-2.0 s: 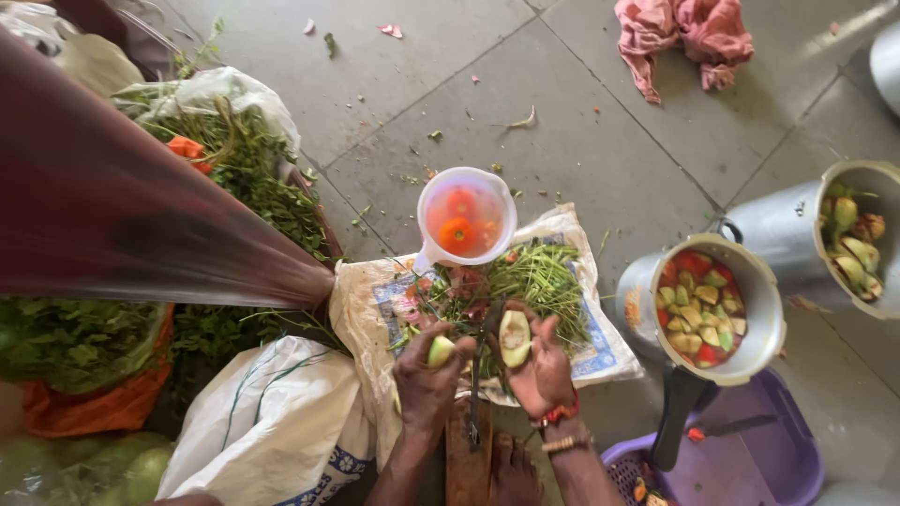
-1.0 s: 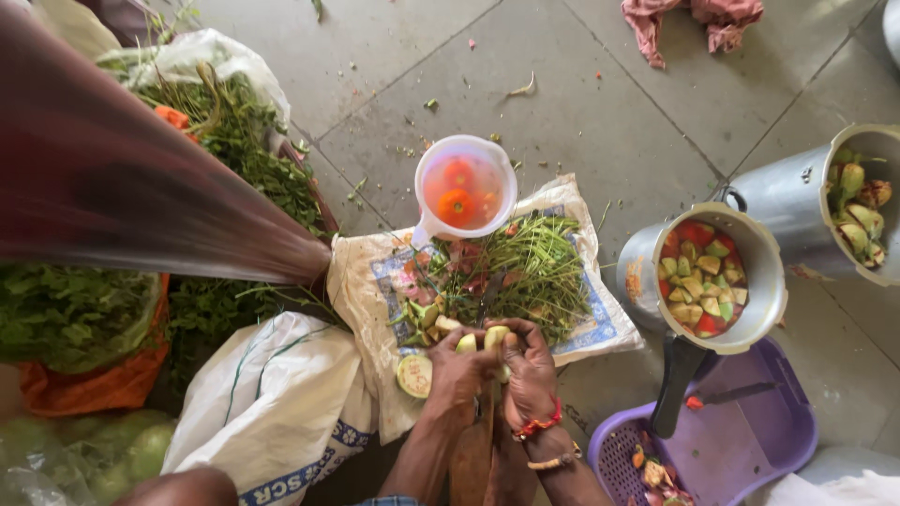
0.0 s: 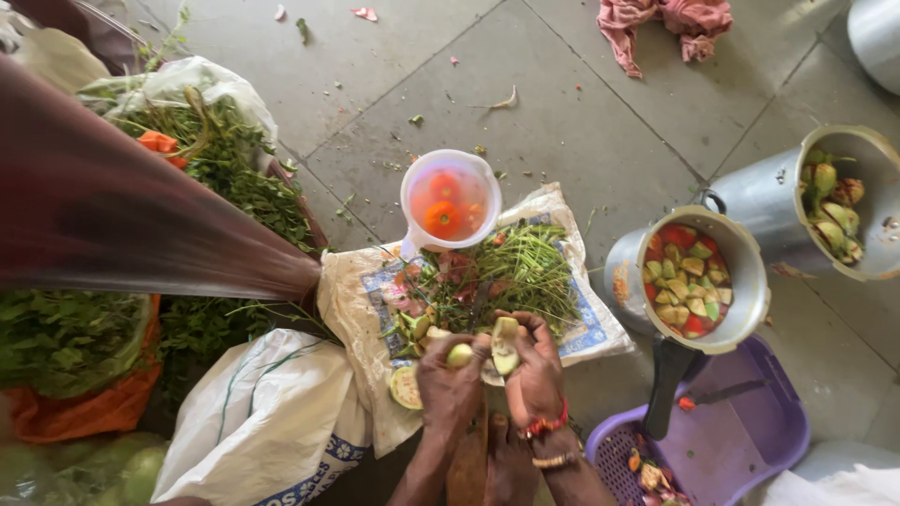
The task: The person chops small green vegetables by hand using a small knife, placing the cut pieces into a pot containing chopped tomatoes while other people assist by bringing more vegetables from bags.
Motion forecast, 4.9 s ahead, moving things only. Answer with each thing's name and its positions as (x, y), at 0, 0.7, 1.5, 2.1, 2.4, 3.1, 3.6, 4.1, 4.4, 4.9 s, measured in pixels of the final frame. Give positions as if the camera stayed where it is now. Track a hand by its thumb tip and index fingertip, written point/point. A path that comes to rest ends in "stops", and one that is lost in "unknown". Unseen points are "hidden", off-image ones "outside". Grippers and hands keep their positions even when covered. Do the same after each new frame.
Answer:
green eggplant pieces: (487, 349) (474, 327) (453, 322) (472, 320) (482, 337) (469, 321) (462, 329) (444, 321) (467, 342) (466, 340)
left hand: (491, 344)/(486, 342) (485, 332)/(482, 321) (457, 307)/(454, 318) (455, 304)/(462, 303) (489, 335)/(488, 332) (484, 320)/(478, 303) (467, 312)/(462, 303) (455, 305)/(445, 302) (469, 326)/(461, 318) (459, 332)/(466, 337)
right hand: (523, 328)/(515, 316) (492, 333)/(492, 314) (474, 314)/(471, 311) (505, 323)/(509, 291) (491, 352)/(493, 312) (500, 318)/(496, 305) (482, 316)/(486, 308) (474, 322)/(478, 316) (495, 349)/(490, 332) (489, 342)/(486, 322)

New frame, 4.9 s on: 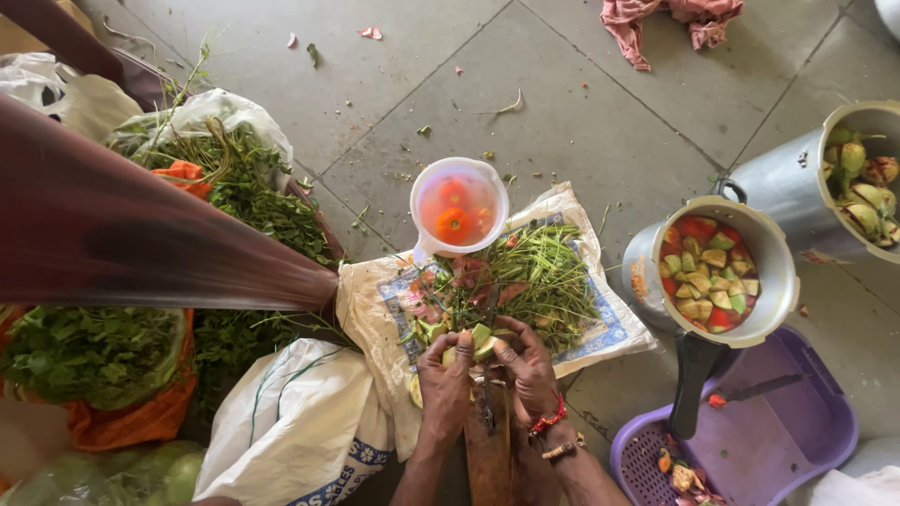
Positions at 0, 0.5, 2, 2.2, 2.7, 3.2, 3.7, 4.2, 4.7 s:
green eggplant pieces: (477, 344) (484, 347) (536, 365) (497, 348) (469, 326) (496, 337) (497, 325) (496, 312) (498, 308)
left hand: (468, 337)/(476, 341) (481, 335)/(482, 337) (543, 376)/(544, 355) (524, 334)/(517, 328) (462, 321)/(449, 296) (490, 345)/(482, 305) (491, 331)/(485, 303) (487, 305)/(487, 290) (494, 301)/(491, 279)
right hand: (498, 345)/(496, 325) (494, 355)/(496, 328) (556, 347)/(542, 343) (663, 322)/(646, 320) (625, 315)/(627, 308) (499, 356)/(506, 325) (497, 346)/(507, 320) (488, 319)/(505, 304) (504, 333)/(510, 318)

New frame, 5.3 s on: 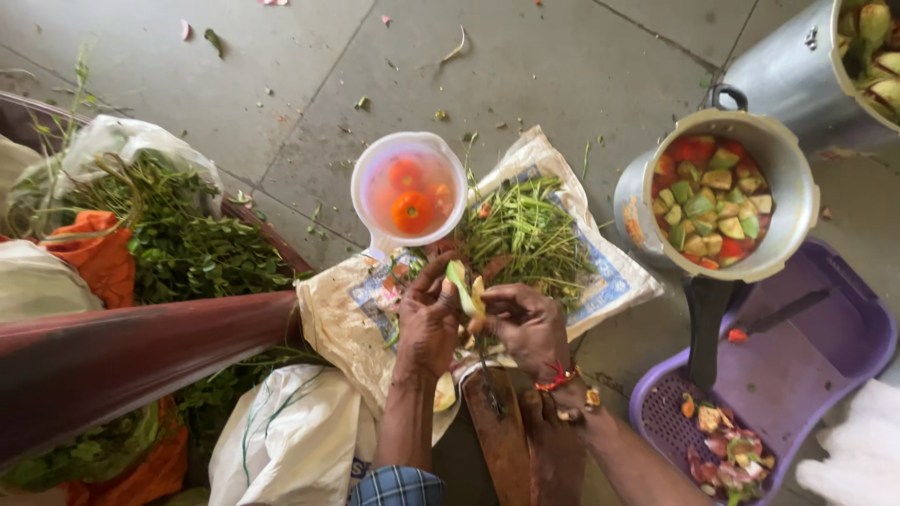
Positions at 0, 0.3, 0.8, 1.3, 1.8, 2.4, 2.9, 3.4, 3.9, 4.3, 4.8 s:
green eggplant pieces: (464, 290) (463, 288) (424, 292) (445, 339) (436, 314) (467, 324) (452, 313) (449, 323) (476, 336) (459, 348) (475, 326)
left hand: (455, 280)/(451, 252) (450, 279)/(452, 254) (414, 300)/(404, 264) (440, 340)/(433, 311) (434, 304)/(425, 295) (460, 323)/(458, 311) (435, 317)/(433, 304) (450, 313)/(456, 311) (474, 341)/(471, 323) (418, 328)/(439, 309) (464, 338)/(459, 317)
right hand: (471, 320)/(483, 295) (460, 316)/(480, 303) (483, 305)/(494, 284) (466, 345)/(464, 325) (471, 298)/(472, 292) (479, 312)/(474, 308) (485, 305)/(474, 308) (471, 309)/(472, 303) (494, 310)/(481, 319) (474, 343)/(468, 334) (477, 340)/(482, 326)

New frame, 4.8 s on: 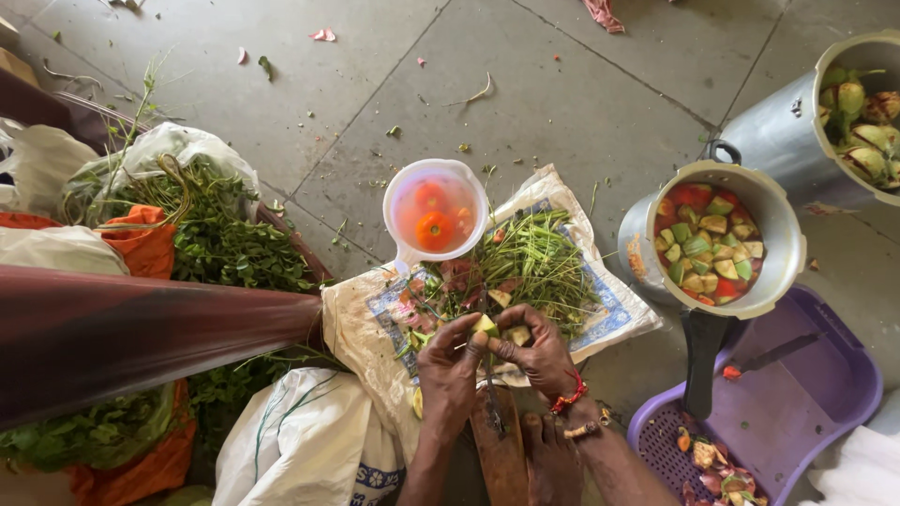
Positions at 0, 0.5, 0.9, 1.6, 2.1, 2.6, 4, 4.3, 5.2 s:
green eggplant pieces: (491, 327) (483, 313) (476, 306) (486, 336) (484, 318) (496, 330) hidden hidden hidden
green eggplant half: (418, 402) (418, 402) (418, 402) (418, 402) (418, 402) (418, 402) (440, 403) (430, 395) (494, 388)
left hand: (481, 337)/(477, 319) (476, 323)/(473, 313) (458, 301)/(465, 296) (479, 337)/(480, 321) (480, 319)/(476, 309) (470, 326)/(467, 320) (412, 385)/(423, 378) (410, 387)/(418, 370) (514, 414)/(479, 383)
right hand: (492, 341)/(497, 329) (489, 321)/(493, 313) (498, 310)/(495, 307) (491, 343)/(488, 323) (489, 316)/(490, 295) (512, 323)/(503, 311) (465, 425)/(455, 404) (444, 401)/(436, 379) (481, 405)/(488, 350)

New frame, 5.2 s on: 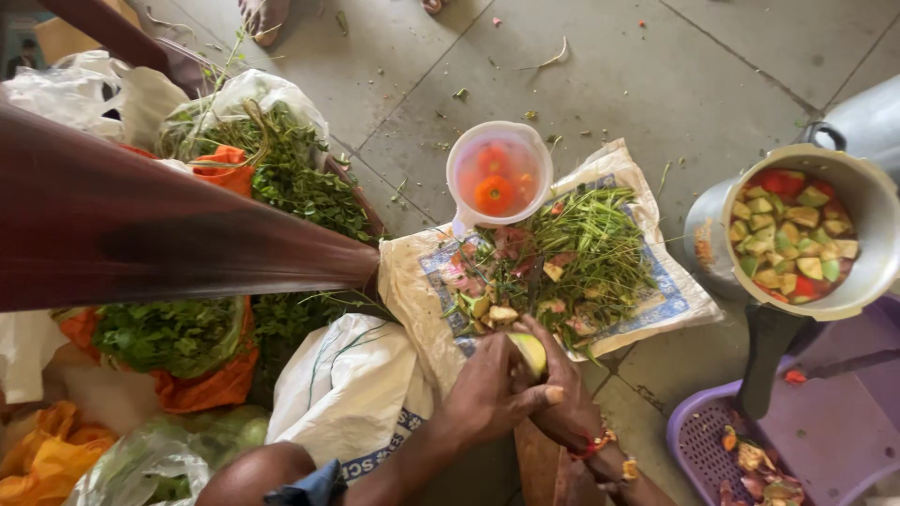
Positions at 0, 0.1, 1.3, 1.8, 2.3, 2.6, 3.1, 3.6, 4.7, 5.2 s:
green eggplant half: (526, 353) (517, 335) (514, 228) (538, 307) (524, 296) (510, 287) (515, 291) (504, 286) (506, 289) (498, 293)
left hand: (542, 384)/(509, 350) (543, 361)/(519, 319) (492, 233)/(496, 233) (547, 338)/(530, 300) (525, 315)/(515, 292) (519, 305)/(509, 289) (534, 303)/(515, 272) (526, 302)/(507, 269) (514, 296)/(511, 276) (503, 297)/(499, 278)
right hand: (510, 373)/(522, 320) (521, 380)/(536, 311) (533, 229)/(525, 228) (567, 305)/(553, 277) (539, 296)/(545, 272) (525, 285)/(532, 263) (530, 273)/(520, 253) (521, 264)/(516, 256) (538, 288)/(536, 273) (541, 277)/(533, 272)

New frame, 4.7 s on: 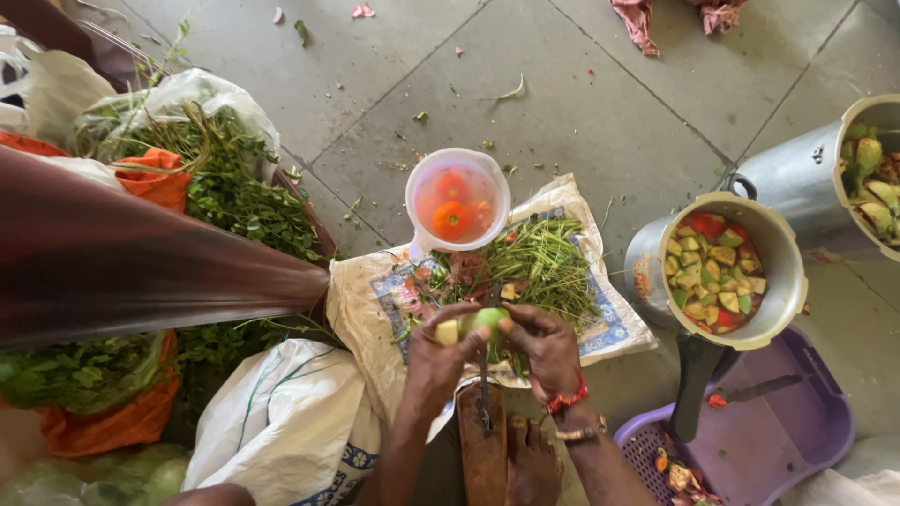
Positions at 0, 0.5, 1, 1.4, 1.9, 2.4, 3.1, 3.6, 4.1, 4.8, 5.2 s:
green eggplant half: (478, 325) (466, 327) (472, 321) (485, 333) (503, 321) (491, 329) (484, 354) (509, 337) (501, 328) (513, 345) (505, 334)
left hand: (484, 331)/(481, 311) (470, 331)/(468, 311) (482, 321)/(483, 311) (483, 330)/(482, 314) (501, 327)/(500, 317) (482, 327)/(482, 321) (467, 323)/(480, 314) (492, 329)/(496, 318) (497, 320)/(496, 308) (521, 355)/(510, 330) (508, 342)/(504, 324)
right hand: (506, 324)/(504, 309) (507, 313)/(499, 307) (500, 318)/(500, 315) (522, 328)/(507, 318) (517, 323)/(519, 311) (509, 322)/(502, 318) (754, 287)/(775, 269) (516, 351)/(514, 330) (515, 320)/(510, 314) (533, 341)/(526, 331) (517, 340)/(519, 322)

